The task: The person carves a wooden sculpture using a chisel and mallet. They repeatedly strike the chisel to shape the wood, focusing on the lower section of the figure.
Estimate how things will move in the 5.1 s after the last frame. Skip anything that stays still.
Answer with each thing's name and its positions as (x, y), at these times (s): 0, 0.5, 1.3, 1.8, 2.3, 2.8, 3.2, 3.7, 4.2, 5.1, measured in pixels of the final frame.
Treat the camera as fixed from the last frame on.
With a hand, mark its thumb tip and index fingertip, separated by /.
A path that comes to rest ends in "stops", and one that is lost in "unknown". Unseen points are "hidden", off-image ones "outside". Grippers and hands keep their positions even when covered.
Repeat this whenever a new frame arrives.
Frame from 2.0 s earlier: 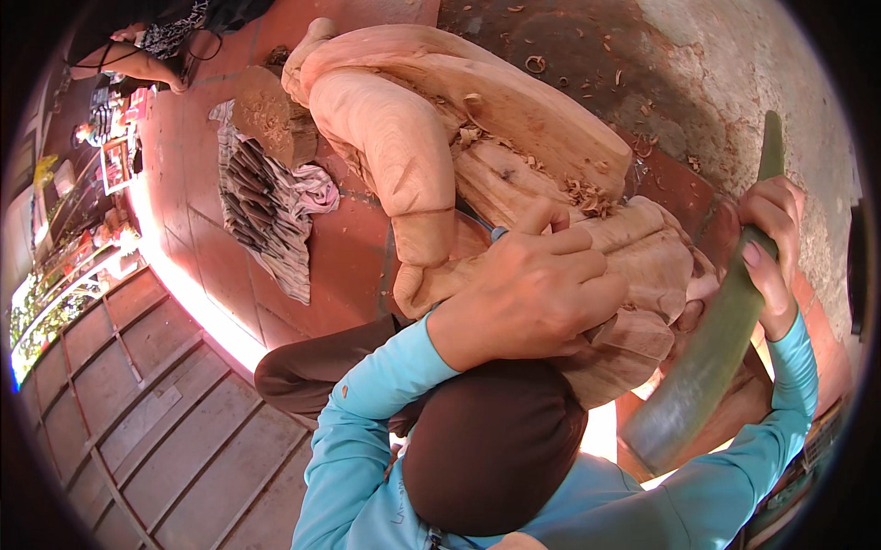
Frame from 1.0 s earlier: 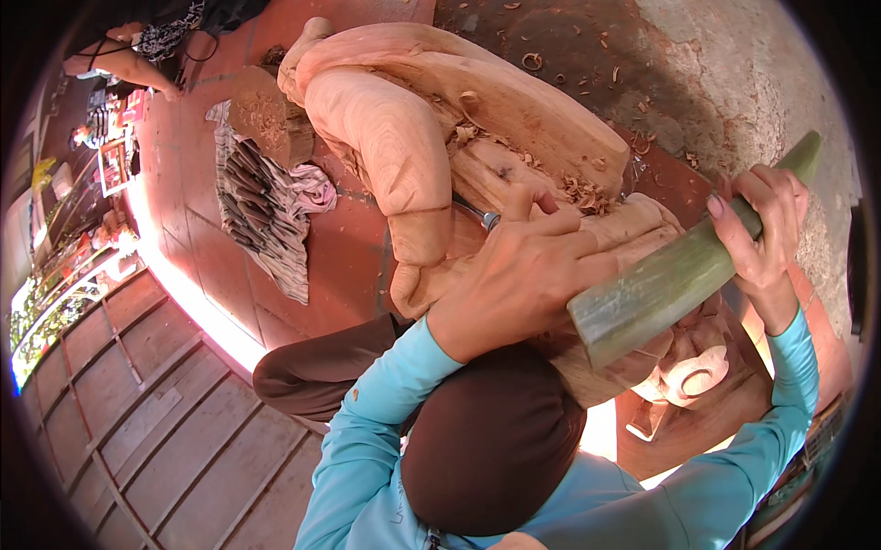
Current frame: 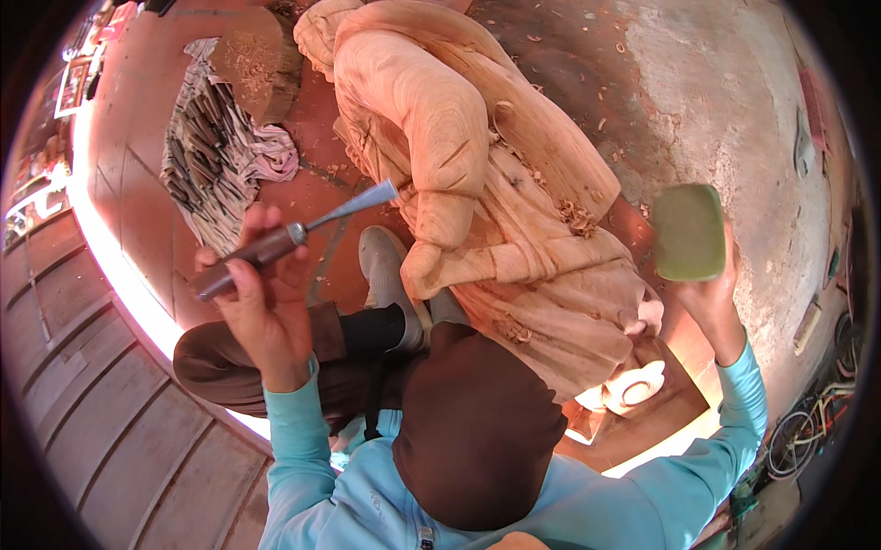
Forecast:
green mallet club: (690, 236) (475, 215) (260, 253) (270, 276) (339, 126) (351, 164) (333, 291) (333, 92) (324, 259) (628, 205)
chisel with dark wooden handle: (286, 238) (345, 290) (358, 255) (385, 265) hidden hidden hidden hidden (386, 275) (297, 240)
left hand: (229, 266)/(216, 248) (367, 286)/(332, 251) (370, 265)/(359, 239) (415, 259)/(416, 239) (435, 266)/(432, 255) (416, 276)/(413, 256) (421, 265)/(426, 254) (426, 254)/(429, 250) (392, 265)/(392, 250) (226, 263)/(248, 244)
right hand: (659, 243)/(693, 191) (635, 251)/(551, 139) (350, 222)/(260, 224) (333, 237)/(265, 240) (300, 246)/(255, 246) (298, 247)/(268, 240) (309, 306)/(273, 283) (288, 258)/(273, 237) (360, 239)/(260, 233) (643, 259)/(658, 198)

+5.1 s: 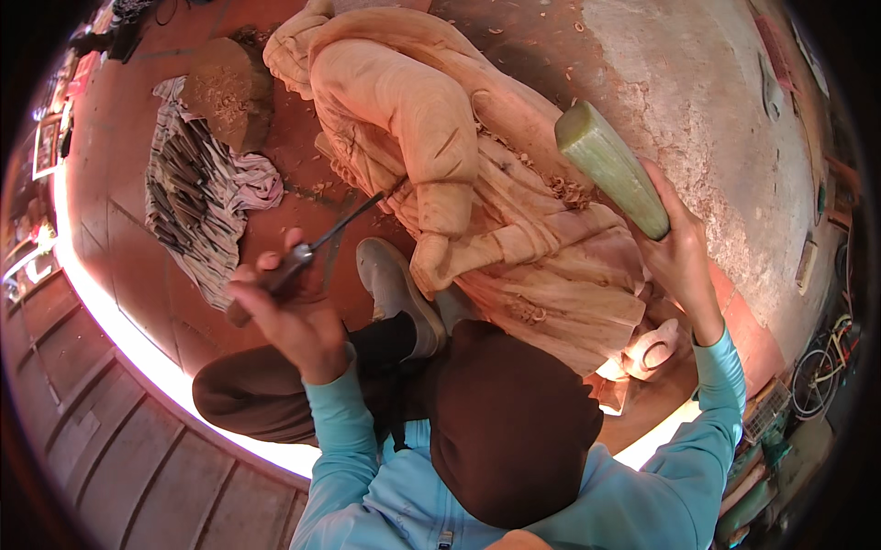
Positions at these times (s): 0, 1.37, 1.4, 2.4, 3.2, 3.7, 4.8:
green mallet club: (614, 172) (496, 311) (493, 317) (567, 216) (520, 277) (619, 264) (703, 115)
chisel with dark wooden handle: (297, 258) hidden hidden (433, 348) hidden hidden (594, 104)
left hand: (229, 292)/(248, 270) (448, 296)/(388, 268) (441, 302)/(383, 270) (489, 317)/(441, 276) (424, 282)/(332, 278) (462, 281)/(400, 263) (661, 126)/(622, 130)
right hand: (638, 221)/(641, 160) (622, 247)/(580, 182) (605, 260)/(528, 208) (691, 209)/(678, 126) (674, 249)/(652, 155) (607, 287)/(486, 281) (683, 171)/(711, 110)

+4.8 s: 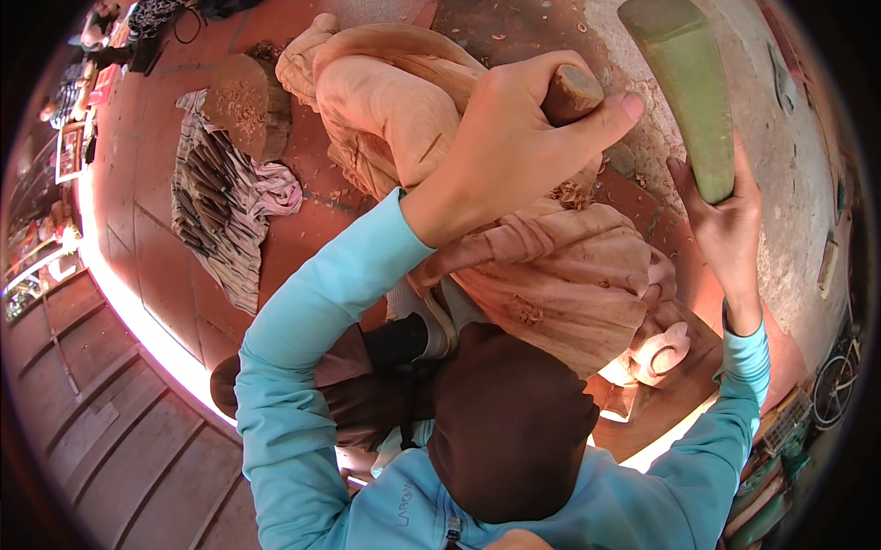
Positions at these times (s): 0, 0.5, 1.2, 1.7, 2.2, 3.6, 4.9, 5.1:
green mallet club: (695, 103) (705, 110) (747, 121) (730, 124) (770, 122) (707, 108) (717, 105) (735, 103)
chisel with dark wooden handle: (567, 99) (532, 105) (558, 124) (550, 105) (545, 110) (551, 81) (555, 251) (567, 238)
left hand: (637, 114)/(599, 123) (606, 88)/(563, 116) (609, 122)/(574, 135) (610, 102)/(568, 129) (600, 99)/(558, 123) (609, 76)/(558, 107) (647, 330)/(654, 314) (678, 297)/(678, 262)
right hand: (680, 164)/(702, 96) (681, 161)/(704, 111) (706, 176)/(730, 98) (703, 162)/(728, 119) (709, 155)/(729, 144) (693, 163)/(724, 99) (684, 154)/(702, 125) (689, 162)/(707, 133)

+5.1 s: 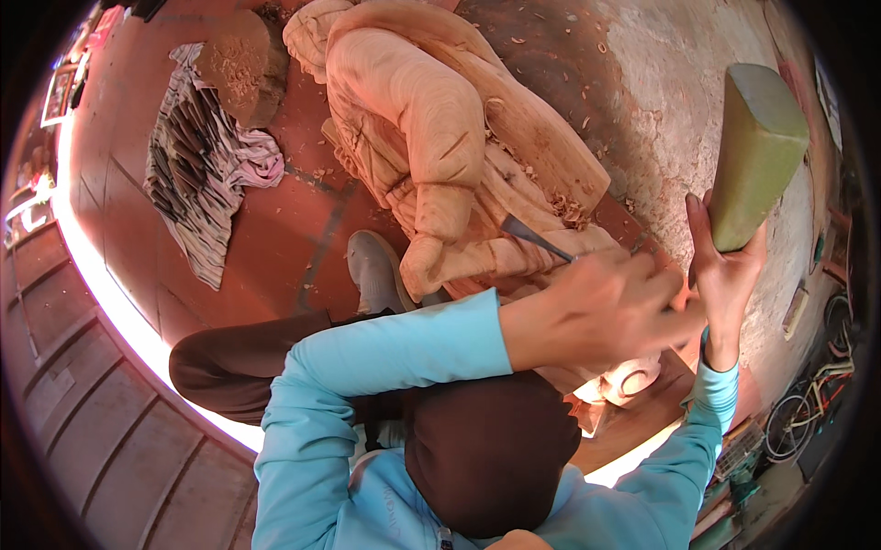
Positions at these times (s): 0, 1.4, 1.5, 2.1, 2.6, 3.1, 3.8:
green mallet club: (752, 161) (746, 161) (745, 163) (589, 345) (600, 334) stops
chisel with dark wooden handle: (573, 260) (412, 262) (376, 251) (333, 246) (371, 252) (372, 241) (380, 255)
left hand: (671, 332)/(678, 299) (432, 271)/(352, 241) (370, 255)/(307, 227) (292, 247)/(295, 232) (372, 259)/(339, 237) (401, 252)/(344, 222) (409, 260)/(356, 244)
right hand: (696, 205)/(719, 182) (688, 199)/(703, 193) (685, 201)/(700, 196) (580, 300)/(585, 270) (588, 292)/(598, 264) stops

